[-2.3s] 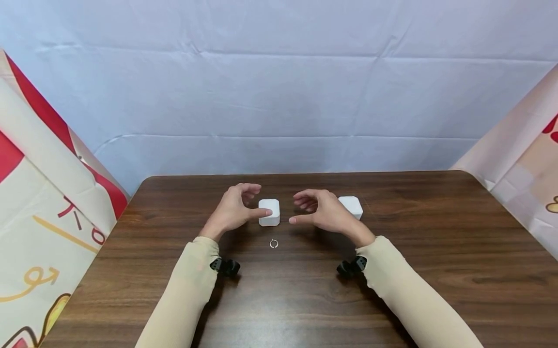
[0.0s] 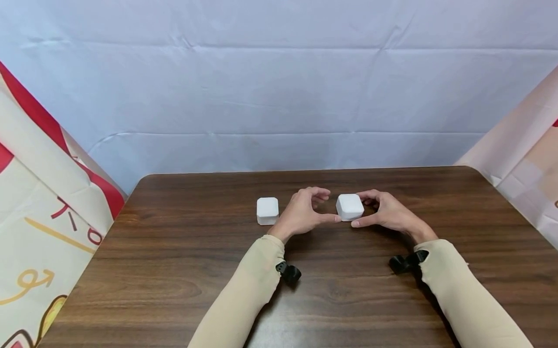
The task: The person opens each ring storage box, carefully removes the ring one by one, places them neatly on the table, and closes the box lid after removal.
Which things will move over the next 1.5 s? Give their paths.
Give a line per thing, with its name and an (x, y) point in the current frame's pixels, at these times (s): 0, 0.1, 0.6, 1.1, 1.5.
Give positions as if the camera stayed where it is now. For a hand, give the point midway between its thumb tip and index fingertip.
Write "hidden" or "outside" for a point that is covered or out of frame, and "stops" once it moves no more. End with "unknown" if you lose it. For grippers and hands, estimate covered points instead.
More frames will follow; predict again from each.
white ring box: hidden (350, 207) (349, 210) (344, 216) (341, 217)

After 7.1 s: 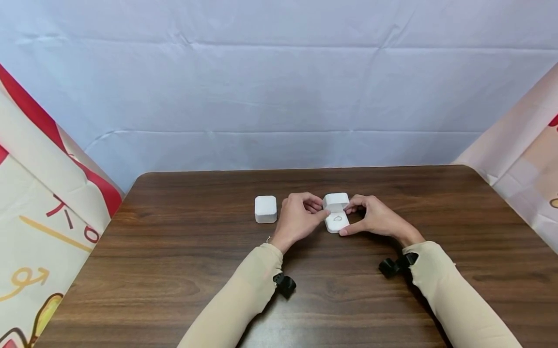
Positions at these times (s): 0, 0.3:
left hand: (333, 207) (338, 217)

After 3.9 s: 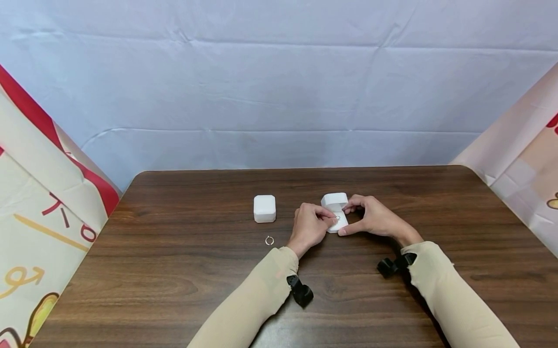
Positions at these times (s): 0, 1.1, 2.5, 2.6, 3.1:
silver ring: (337, 219) (339, 219) (334, 254) stops
left hand: (342, 219) (344, 219) (339, 253) stops

